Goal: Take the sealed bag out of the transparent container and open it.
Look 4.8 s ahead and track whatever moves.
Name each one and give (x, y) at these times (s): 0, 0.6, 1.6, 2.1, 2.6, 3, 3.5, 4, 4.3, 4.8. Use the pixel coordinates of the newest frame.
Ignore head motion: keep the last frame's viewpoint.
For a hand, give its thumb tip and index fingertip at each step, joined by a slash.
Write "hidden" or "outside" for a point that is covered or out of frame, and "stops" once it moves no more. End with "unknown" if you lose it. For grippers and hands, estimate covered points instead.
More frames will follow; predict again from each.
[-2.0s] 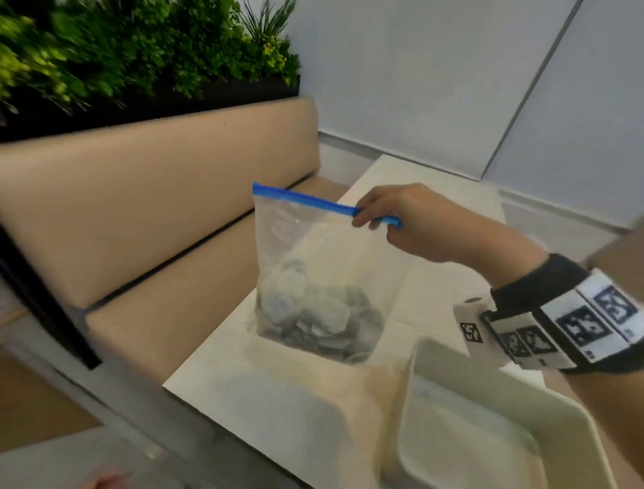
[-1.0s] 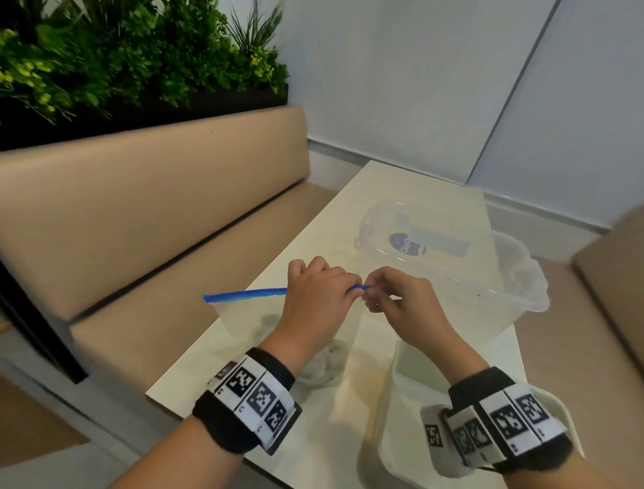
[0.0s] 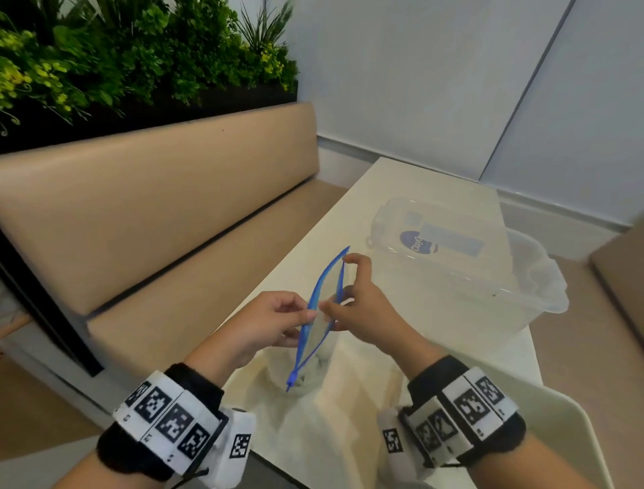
clear zip bag with blue seal: (307, 348) (295, 351) (264, 349) (264, 355) (265, 359) (273, 359) (263, 348) (268, 345) stops
left hand: (315, 315)/(311, 321) (285, 320)/(273, 299) (271, 322)/(275, 321) (266, 327)/(248, 318) (272, 305)/(263, 324) (267, 317)/(261, 300) (246, 341)/(255, 300) (234, 342)/(274, 330) (250, 356)/(257, 325) unknown
right hand: (322, 301)/(338, 263) (314, 320)/(316, 309) (292, 322)/(283, 313) (283, 335)/(289, 327) (299, 316)/(293, 328) (307, 336)/(299, 325) (283, 312)/(293, 319) (306, 324)/(308, 303) (304, 343)/(313, 308) (304, 344)/(317, 309)

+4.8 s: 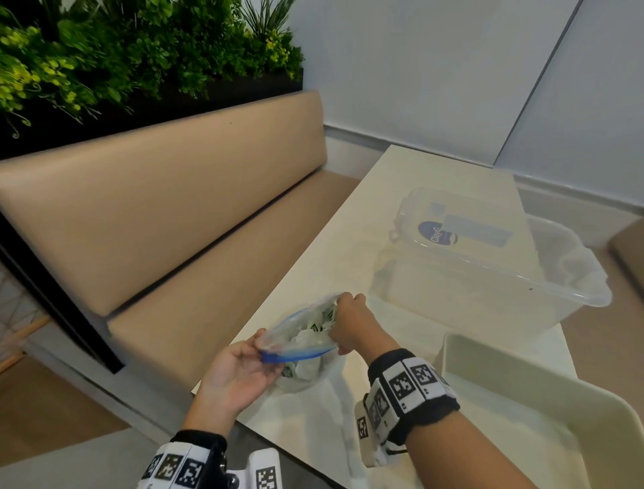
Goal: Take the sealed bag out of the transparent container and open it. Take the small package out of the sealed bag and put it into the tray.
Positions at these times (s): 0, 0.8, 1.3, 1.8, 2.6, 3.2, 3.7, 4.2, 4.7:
clear zip bag with blue seal: (301, 343) (308, 331) (315, 342) (312, 341) (310, 331) stops
bunch of small white packets: hidden hidden hidden hidden (318, 286) (372, 294) (449, 348) (461, 350) (447, 356)
right hand: (333, 344)/(344, 307) (339, 312)/(329, 292) (316, 309)/(289, 298) (317, 320)/(303, 322) (329, 278)/(330, 275) (381, 281)/(364, 279) (461, 332)/(451, 305) (481, 332)/(476, 289) (486, 341)/(488, 332)

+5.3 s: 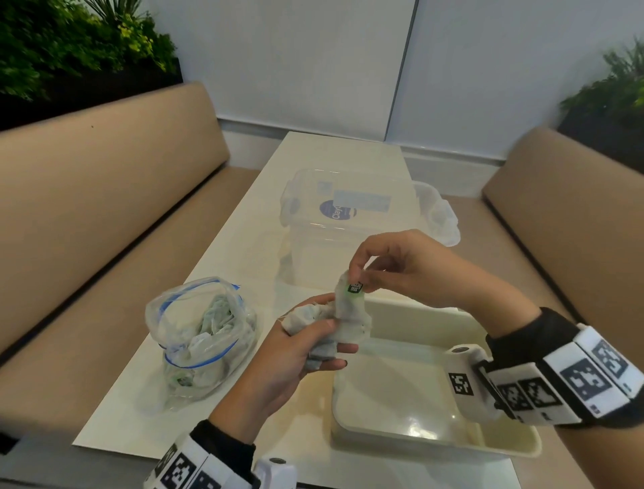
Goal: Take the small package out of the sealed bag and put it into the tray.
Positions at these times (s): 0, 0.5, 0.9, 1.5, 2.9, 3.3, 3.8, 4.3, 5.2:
bunch of small white packets: (312, 328) (276, 323) (258, 326) (271, 331) (286, 341) (271, 339) (278, 337) (300, 343) (302, 348)
small white packet with green tag: (351, 308) (360, 308) (350, 346) (351, 338) (349, 331) (349, 331) hidden hidden hidden
small white packet with green tag: hidden hidden hidden hidden (356, 301) (347, 349) (348, 340) (343, 332) (343, 332)
left hand: (335, 318)/(345, 299) (289, 309)/(297, 292) (269, 312)/(276, 295) (280, 317)/(287, 297) (295, 318)/(308, 306) (279, 317)/(291, 306) (283, 314)/(297, 302) (297, 312)/(321, 315) (307, 319)/(322, 297)
right hand: (358, 277)/(353, 282) (389, 293)/(371, 306) (379, 325)/(350, 338) (373, 329)/(358, 332) (369, 290)/(356, 296) (371, 333)/(352, 344) (369, 331)/(350, 330) (314, 316)/(307, 299) (332, 294)/(336, 290)

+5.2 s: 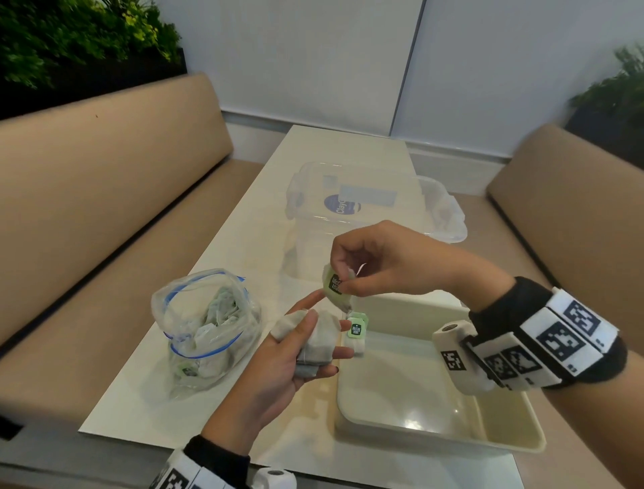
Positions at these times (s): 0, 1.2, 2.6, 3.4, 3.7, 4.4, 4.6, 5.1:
bunch of small white packets: (309, 340) (271, 332) (299, 339) (277, 343) (283, 344) (313, 339) (306, 340) (316, 351)
small white packet with green tag: (337, 287) (352, 344) (354, 336) stops
small white packet with green tag: hidden hidden (320, 307) (358, 356) (354, 355) stops
small white packet with green tag: hidden hidden hidden hidden hidden (323, 325) (326, 328) (337, 332)
left hand: (314, 312)/(330, 290) (277, 305)/(293, 297) (323, 323)/(320, 310) (283, 332)/(293, 318) (284, 331)/(299, 327) (308, 313)/(332, 319) (307, 329)/(326, 321) (322, 356)/(336, 320)
right hand: (341, 286)/(345, 282) (379, 325)/(352, 334) (332, 294)/(321, 295) (380, 341)/(356, 353) (378, 334)/(354, 344) (323, 310)/(309, 304) (324, 304)/(313, 300) (326, 305)/(328, 309)

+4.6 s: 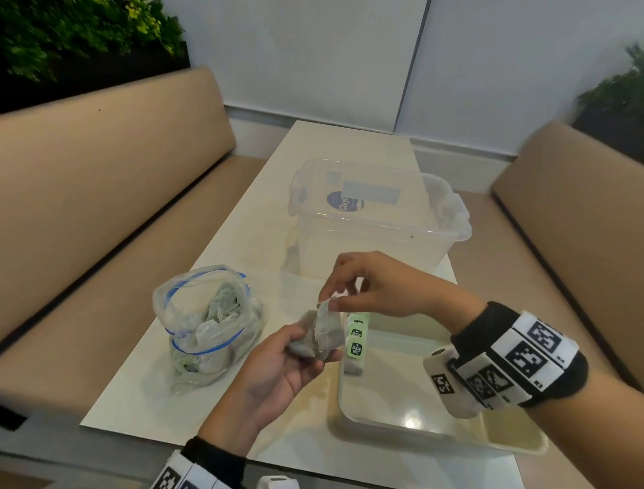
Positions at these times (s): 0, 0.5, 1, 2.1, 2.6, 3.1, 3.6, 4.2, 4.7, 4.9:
bunch of small white packets: (307, 338) (317, 350) (319, 344) (295, 324) (308, 330) (285, 342) (286, 339) (311, 340) hidden hidden
small white packet with green tag: (328, 327) (338, 332) (347, 321) (368, 326) (342, 303) (372, 352) (355, 364) (357, 359) stops
small white packet with green tag: hidden hidden hidden hidden hidden hidden hidden (315, 333) (334, 318) (339, 318)
left hand: (308, 326)/(328, 319) (323, 354)/(338, 318) (315, 318)/(323, 321) (304, 303)/(309, 289) (354, 324)/(346, 312) (286, 329)/(305, 315) (288, 307)/(303, 303) (286, 294)/(330, 305) (337, 338)/(337, 328) (319, 336)/(325, 327)
right hand: (326, 302)/(315, 298) (327, 303)/(330, 307) (344, 299)/(334, 296) (360, 331)/(330, 278) (340, 289)/(324, 286) (385, 333)/(369, 349) (380, 347)/(356, 352) (317, 315)/(304, 310) (341, 302)/(330, 305) (357, 303)/(341, 313)

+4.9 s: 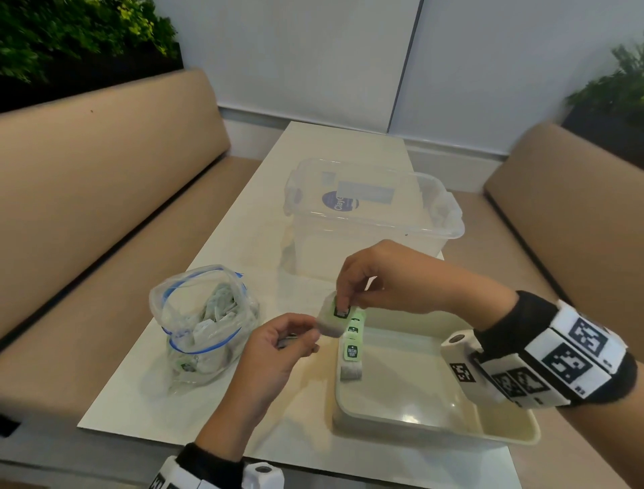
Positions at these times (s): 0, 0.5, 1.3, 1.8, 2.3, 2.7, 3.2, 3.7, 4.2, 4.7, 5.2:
small white packet with green tag: (335, 316) (351, 382) (350, 371) (350, 371) (350, 371) (350, 371) (350, 371) (350, 371) (350, 371) (350, 371) hidden
small white packet with green tag: (287, 340) (273, 329) (319, 336) (322, 319) (337, 339) (330, 325) (368, 376) (350, 385) (349, 378) (346, 385) hidden
left hand: (316, 333)/(321, 324) (284, 329)/(284, 303) (329, 344)/(318, 317) (326, 343)/(328, 326) (340, 348)/(343, 319) (342, 347)/(347, 327) (289, 370)/(296, 366) (269, 396)/(277, 396) (269, 396)/(277, 396) (261, 394)/(266, 386) (229, 362)/(165, 327)
right hand: (353, 300)/(337, 310) (373, 357)/(353, 372) (329, 325)/(305, 300) (320, 298)/(322, 307) (326, 330)/(328, 320) (328, 310)/(319, 290) (373, 348)/(359, 368) (365, 359)/(350, 371) (363, 348)/(346, 363) (338, 294)/(328, 313) (211, 313)/(188, 317)

